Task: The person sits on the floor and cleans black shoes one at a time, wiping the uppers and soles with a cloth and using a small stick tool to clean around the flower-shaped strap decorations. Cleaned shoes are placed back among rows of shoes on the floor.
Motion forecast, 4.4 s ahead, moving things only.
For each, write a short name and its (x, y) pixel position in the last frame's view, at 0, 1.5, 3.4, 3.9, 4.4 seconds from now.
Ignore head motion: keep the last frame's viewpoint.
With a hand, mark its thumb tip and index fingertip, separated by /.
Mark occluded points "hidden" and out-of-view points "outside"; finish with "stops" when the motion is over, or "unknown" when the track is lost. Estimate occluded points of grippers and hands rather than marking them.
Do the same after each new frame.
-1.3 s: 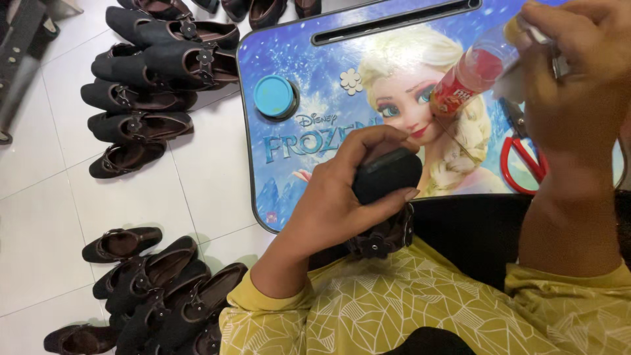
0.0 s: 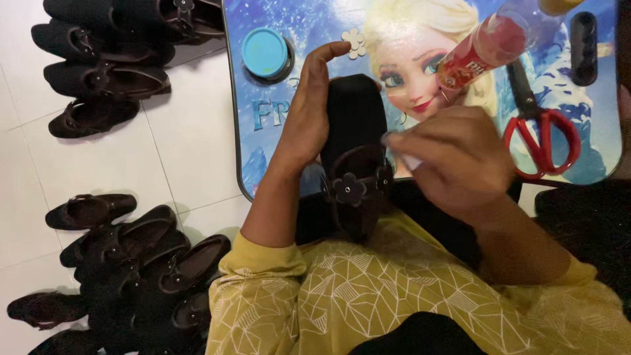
black shoe with flower strap: (355, 153) (341, 158) (375, 144) (391, 158) hidden
white cleaning cloth: (407, 158) (343, 196) hidden hidden (420, 180)
left hand: (325, 63)/(350, 43) (309, 77)/(334, 92) (347, 80)/(345, 62) (369, 80)/(370, 81) unknown
right hand: (401, 149)/(394, 139) (359, 193)/(351, 186) (370, 151)/(372, 118) (421, 201)/(418, 201) (437, 192)/(450, 184)

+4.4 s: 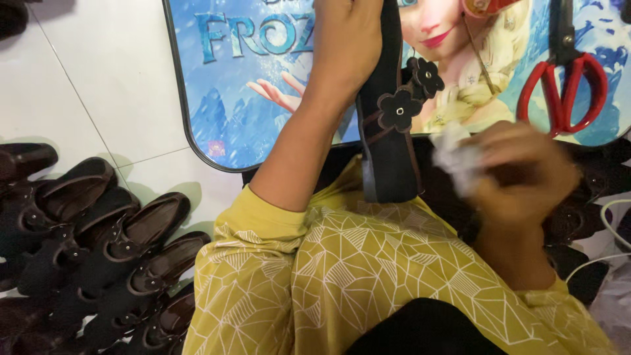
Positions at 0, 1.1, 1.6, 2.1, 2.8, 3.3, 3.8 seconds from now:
black shoe with flower strap: hidden (379, 94) (370, 96) (344, 84) (338, 88) (365, 67) (362, 68)
white cleaning cloth: (456, 158) (405, 152) (442, 102) (585, 19) (589, 33) (589, 33) (572, 14)
thin stick tool: (481, 64) (481, 64) (481, 64) (481, 64) (428, 118) (530, 61) (516, 48)
right hand: (450, 159)/(470, 151) (403, 137)/(401, 124) (408, 120)/(412, 105) (510, 78)/(526, 49) (442, 121)/(445, 117) (522, 73)/(542, 45) (522, 38)/(530, 20)

